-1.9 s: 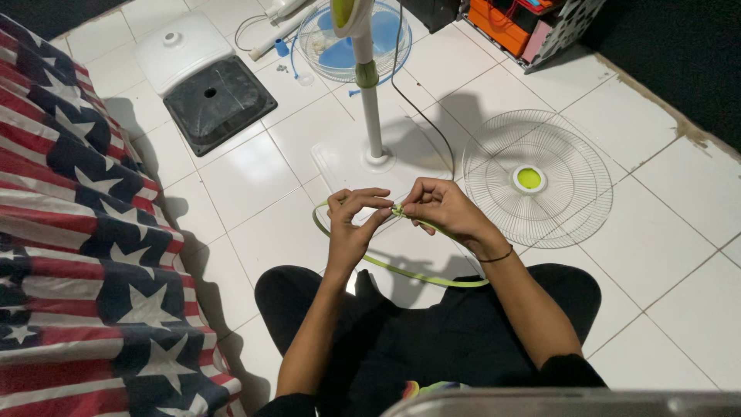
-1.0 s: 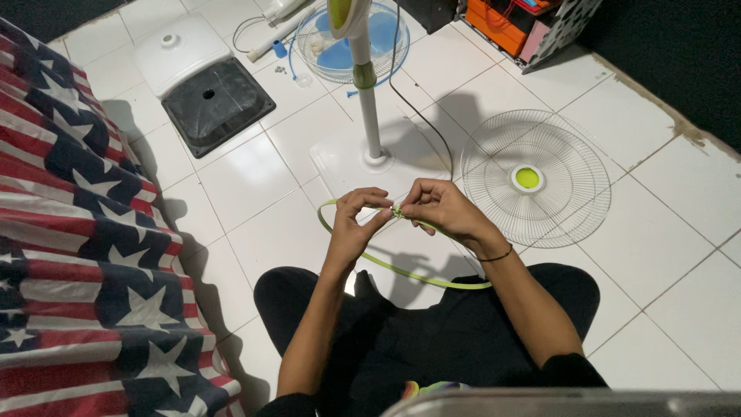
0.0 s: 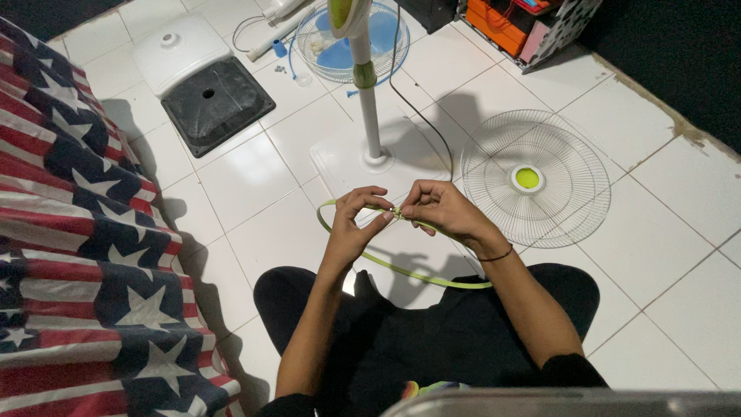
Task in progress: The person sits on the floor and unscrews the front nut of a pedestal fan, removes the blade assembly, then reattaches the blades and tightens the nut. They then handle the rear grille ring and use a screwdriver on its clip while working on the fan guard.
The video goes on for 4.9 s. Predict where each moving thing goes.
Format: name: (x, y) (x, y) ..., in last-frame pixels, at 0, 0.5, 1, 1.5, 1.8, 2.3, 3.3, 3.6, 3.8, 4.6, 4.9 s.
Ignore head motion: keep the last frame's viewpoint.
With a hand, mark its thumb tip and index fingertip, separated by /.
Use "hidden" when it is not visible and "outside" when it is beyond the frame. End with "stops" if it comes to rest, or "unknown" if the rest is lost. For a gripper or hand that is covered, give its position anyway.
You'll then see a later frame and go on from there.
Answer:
green fan guard ring: (403, 243) (403, 243) (403, 244) (403, 244) (402, 244) (399, 243) (391, 239) (381, 233) (374, 231) (370, 232) (369, 235)
green-handled screwdriver: hidden hidden hidden hidden hidden hidden hidden (497, 287) (497, 287) (487, 276) (477, 266)
left hand: (393, 217)/(390, 209) (392, 214)/(390, 209) (392, 217)/(391, 209) (392, 216)/(391, 204) (390, 215)/(389, 199) (386, 210)/(384, 194) (382, 210)/(375, 186) (381, 203)/(375, 187) (376, 201)/(373, 186) stops
right hand: (400, 211)/(407, 213) (402, 211)/(407, 213) (402, 212)/(407, 213) (401, 211)/(406, 213) (402, 212)/(407, 213) (399, 209)/(402, 210) (391, 200)/(395, 200) (392, 191)/(386, 180) (417, 183)/(413, 169) (483, 277)/(483, 277) (471, 250)/(474, 245)

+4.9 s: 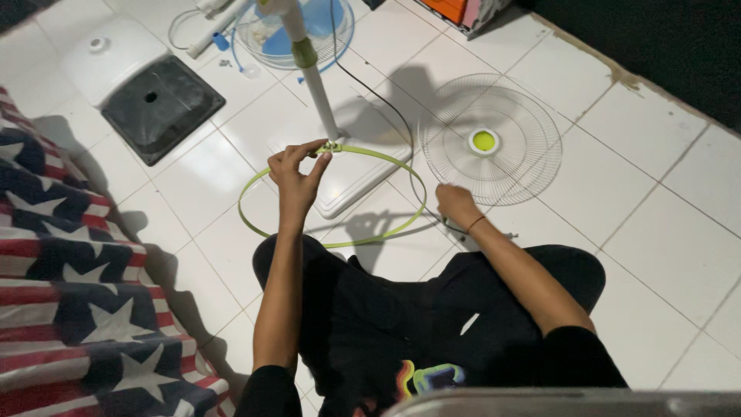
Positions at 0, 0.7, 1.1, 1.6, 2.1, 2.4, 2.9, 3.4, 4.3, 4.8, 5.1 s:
green-handled screwdriver: (447, 218) (378, 141) (348, 155) (343, 147) (341, 147) (338, 152) (339, 148) (343, 148) (350, 153) stops
left hand: (332, 155)/(326, 143) (316, 166)/(310, 148) (281, 160)/(284, 152) (282, 151)/(282, 149) (282, 153)/(283, 152) (280, 154)/(282, 150) (282, 159)/(282, 155) (284, 162)/(284, 157) (280, 161)/(287, 155) (283, 163)/(281, 162) (283, 162)/(281, 162)
right hand: (440, 204)/(443, 199) (392, 147)/(389, 138) (373, 159)/(375, 148) (367, 153)/(368, 141) (366, 153)/(365, 140) (359, 163)/(358, 147) (363, 150)/(360, 139) (368, 153)/(365, 146) (375, 158)/(373, 147) (370, 161)/(369, 148) (367, 165)/(366, 151)

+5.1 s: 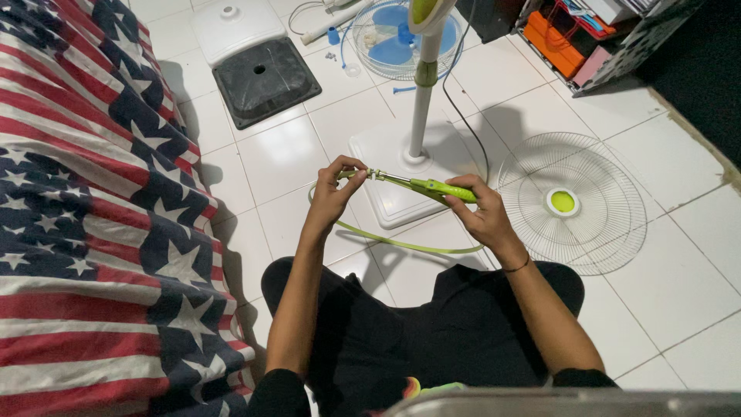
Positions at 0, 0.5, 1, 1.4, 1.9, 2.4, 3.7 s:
left hand: (367, 173)/(365, 172) (369, 178)/(367, 177) (369, 177)/(368, 175) (368, 177)/(367, 175) (367, 179)/(366, 176) (368, 180)/(366, 176) (378, 191)/(374, 171)
right hand: (445, 198)/(448, 185) (449, 193)/(450, 181) (451, 192)/(451, 185) (454, 188)/(453, 178) (449, 196)/(459, 179) (448, 196)/(456, 179) (461, 179)/(461, 195)

